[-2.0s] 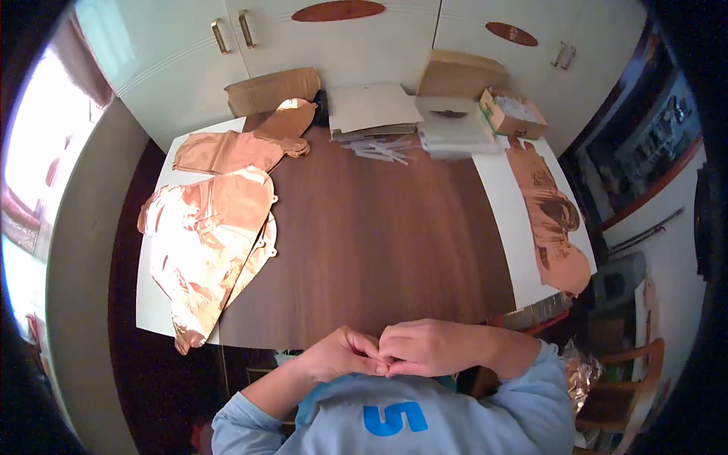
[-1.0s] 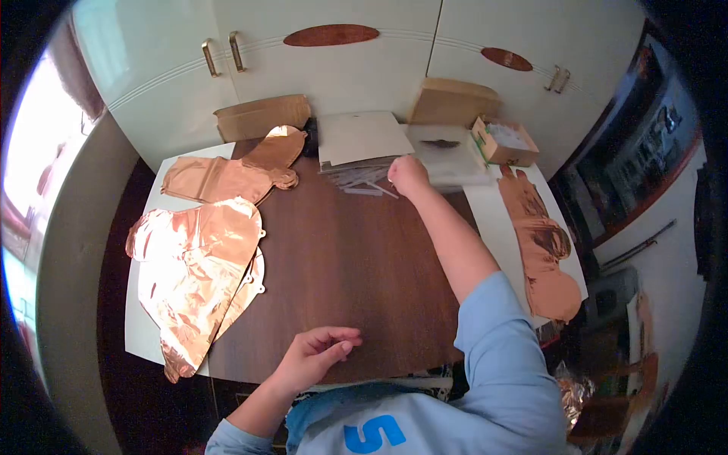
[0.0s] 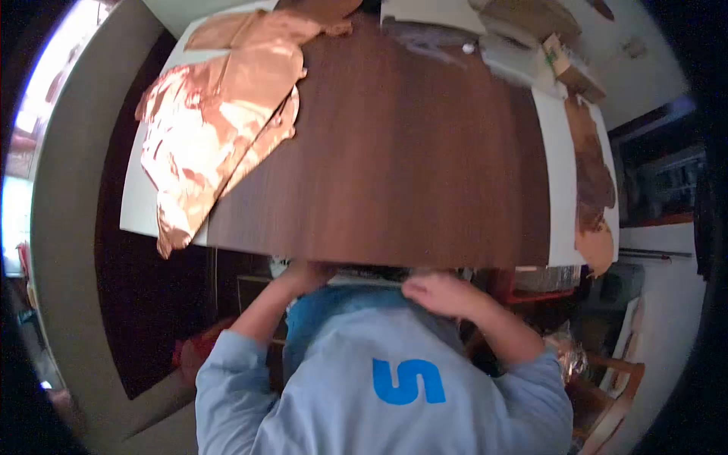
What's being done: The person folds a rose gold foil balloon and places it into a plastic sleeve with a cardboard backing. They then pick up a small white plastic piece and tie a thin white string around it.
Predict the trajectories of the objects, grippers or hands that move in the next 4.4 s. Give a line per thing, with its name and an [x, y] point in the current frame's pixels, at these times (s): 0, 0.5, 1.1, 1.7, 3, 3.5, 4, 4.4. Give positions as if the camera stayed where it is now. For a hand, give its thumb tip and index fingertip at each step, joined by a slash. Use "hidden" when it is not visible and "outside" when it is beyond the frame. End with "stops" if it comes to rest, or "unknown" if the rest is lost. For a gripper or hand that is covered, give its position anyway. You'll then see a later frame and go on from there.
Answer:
thin white ribbon: hidden [357, 277] [363, 282] [377, 296] [401, 293] [432, 307] [432, 310] [390, 254]
left hand: [340, 268]/[338, 255] [346, 275]/[344, 275] [355, 287]/[356, 281] [351, 320]/[353, 321] [378, 305]/[395, 298] [412, 337]/[428, 336] [402, 338]/[427, 337] [366, 264]/[395, 251]
right hand: [408, 293]/[406, 291] [370, 281]/[372, 279] [368, 278]/[370, 277] [393, 292]/[393, 288] [412, 321]/[416, 316] [439, 266]/[439, 262] [451, 248]/[448, 254] [412, 311]/[415, 306]

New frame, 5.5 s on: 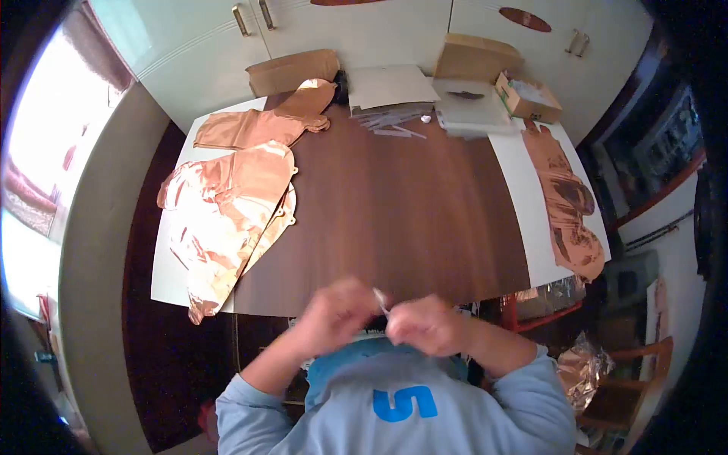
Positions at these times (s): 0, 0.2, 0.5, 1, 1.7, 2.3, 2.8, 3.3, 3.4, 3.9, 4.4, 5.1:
thin white ribbon: [380, 299] [375, 310] [365, 286] [356, 280] [395, 326] [392, 307] [384, 303] [382, 305] [380, 303] [387, 322] [401, 344] [395, 395]
left hand: [369, 309]/[380, 307] [367, 319]/[384, 314] [357, 299]/[370, 285] [350, 294]/[364, 281] [390, 338]/[404, 332] [383, 319]/[399, 307] [380, 321]/[394, 305] [380, 321]/[396, 308] [376, 320]/[392, 308] [381, 330]/[391, 336] [390, 352]/[401, 352] [387, 399]/[390, 407]
right hand: [390, 331]/[397, 336] [384, 319]/[392, 322] [378, 345]/[385, 343] [378, 334]/[384, 329] [394, 292]/[401, 290] [393, 300]/[397, 293] [420, 290]/[425, 293] [390, 308]/[382, 307] [392, 310]/[380, 308] [418, 314]/[410, 293] [408, 355]/[404, 339] [405, 401]/[400, 389]

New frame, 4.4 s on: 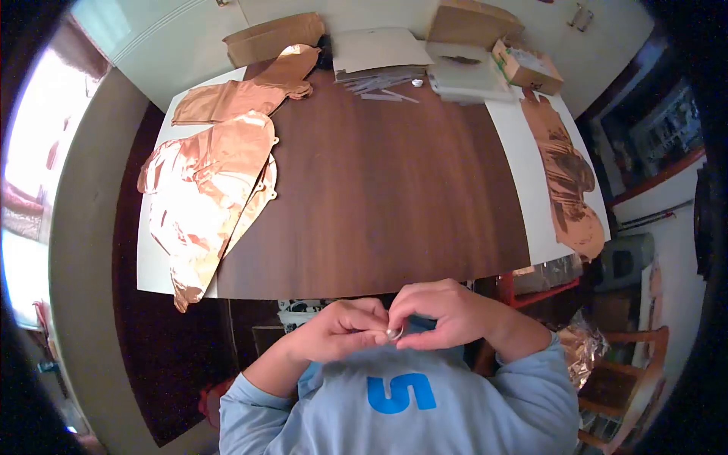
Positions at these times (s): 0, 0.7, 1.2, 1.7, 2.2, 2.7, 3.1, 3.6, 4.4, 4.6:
thin white ribbon: [394, 332] [389, 386] [391, 371] [387, 324] [390, 328] [397, 349] [399, 359] [392, 360] [387, 301] [389, 303]
left hand: [382, 341]/[394, 340] [380, 390]/[384, 397] [381, 376]/[390, 368] [379, 329]/[391, 332] [382, 331]/[396, 332] [390, 355]/[401, 360] [383, 357]/[394, 364] [379, 362]/[392, 361] [378, 312]/[391, 303] [378, 311]/[390, 304]
right hand: [402, 345]/[397, 328] [399, 393]/[394, 381] [397, 371]/[393, 364] [399, 341]/[393, 316] [397, 338]/[391, 320] [405, 361]/[404, 344] [411, 371]/[399, 357] [404, 367]/[398, 352] [401, 318]/[399, 296] [397, 313]/[394, 293]

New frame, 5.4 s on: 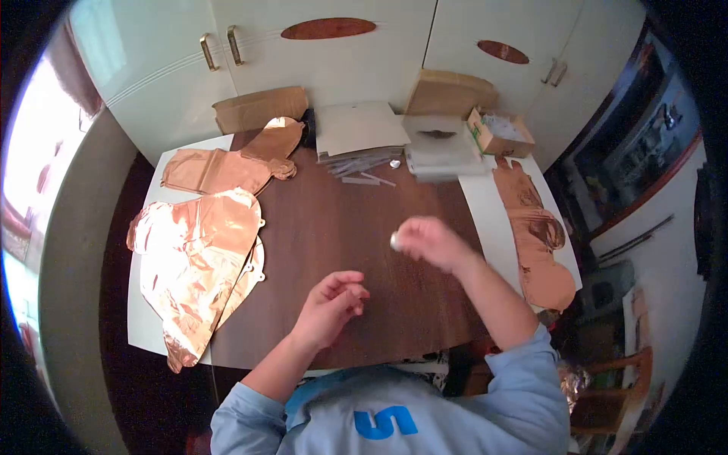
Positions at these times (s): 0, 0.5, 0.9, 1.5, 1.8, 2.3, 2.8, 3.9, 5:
thin white ribbon: [396, 241] [401, 172] stops
thin white ribbon: hidden hidden hidden hidden [345, 377] [340, 364] hidden [343, 394] [380, 398]
left hand: [357, 289]/[361, 279] [340, 328]/[344, 322] [319, 383]/[327, 375] [333, 378]/[332, 375] [336, 380]/[333, 377] [327, 365]/[329, 364] [345, 412]/[345, 409] [331, 380]/[336, 372] [368, 402]/[376, 396]
right hand: [395, 241]/[395, 243] [405, 170]/[410, 167] [427, 185]/[429, 178] [357, 378]/[359, 375] [355, 381]/[355, 377] [350, 368]/[352, 367] [346, 408]/[327, 392] [359, 432]/[363, 427] [385, 390]/[384, 385]

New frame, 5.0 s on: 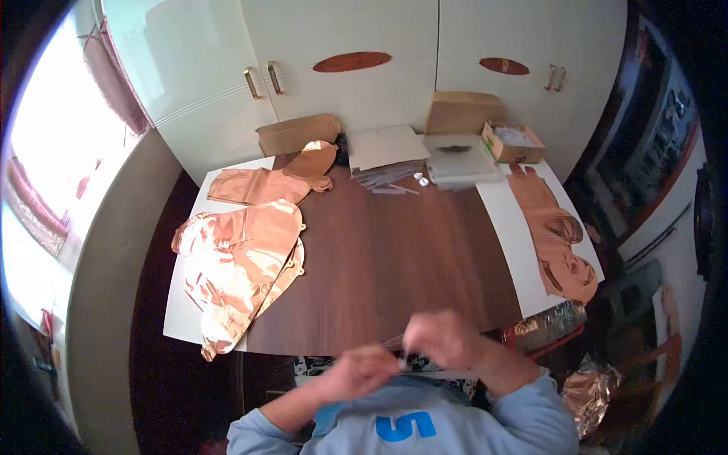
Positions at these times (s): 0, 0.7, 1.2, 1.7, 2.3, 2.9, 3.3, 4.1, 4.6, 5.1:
thin white ribbon: [403, 362] [372, 324] [365, 324] [391, 352] [377, 322] [376, 321] [375, 320] [393, 344] [392, 336] [398, 347]
left hand: [392, 370]/[400, 364] [364, 333]/[371, 324] [370, 349]/[374, 341] [383, 363]/[389, 356] [368, 334]/[376, 326] [385, 350]/[394, 344] [379, 339]/[385, 332] [384, 352]/[390, 347] [393, 353]/[392, 342] [399, 357]/[402, 356]
right hand: [407, 347]/[407, 346] [392, 383]/[399, 384] [390, 385]/[394, 383] [388, 359]/[390, 360] [387, 380]/[393, 380] [395, 340]/[401, 340] [388, 358]/[392, 358] [393, 340]/[397, 341] [394, 342]/[409, 340] [409, 357]/[401, 349]

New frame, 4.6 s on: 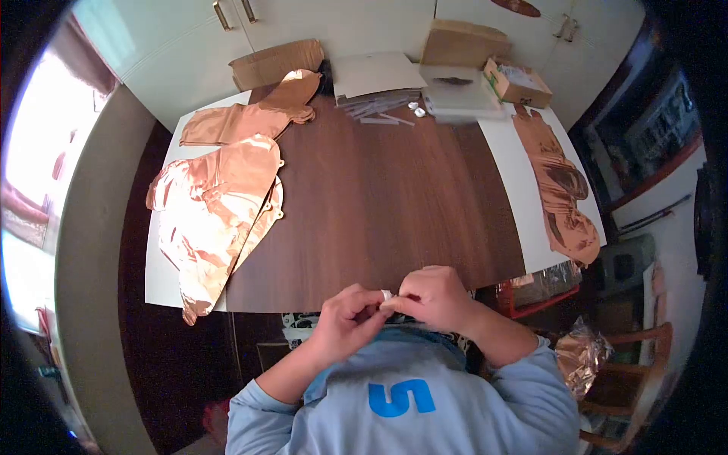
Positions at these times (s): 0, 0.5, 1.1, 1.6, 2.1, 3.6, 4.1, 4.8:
thin white ribbon: [387, 296] [395, 310] [421, 176] [418, 114] stops
thin white ribbon: hidden hidden hidden hidden hidden [379, 315] [365, 327] [400, 330]
left hand: [387, 313]/[386, 300] [394, 319]/[398, 317] [357, 237]/[370, 234] [353, 301]/[365, 298] [338, 335]/[341, 331] [377, 323]/[376, 316] [353, 338]/[356, 337] [391, 355]/[399, 349]
right hand: [389, 301]/[405, 298] [406, 320]/[397, 311] [423, 181]/[427, 183] [421, 115]/[425, 121] [433, 222]/[432, 217] [381, 316]/[385, 316] [379, 328]/[380, 332] [397, 332]/[398, 330]

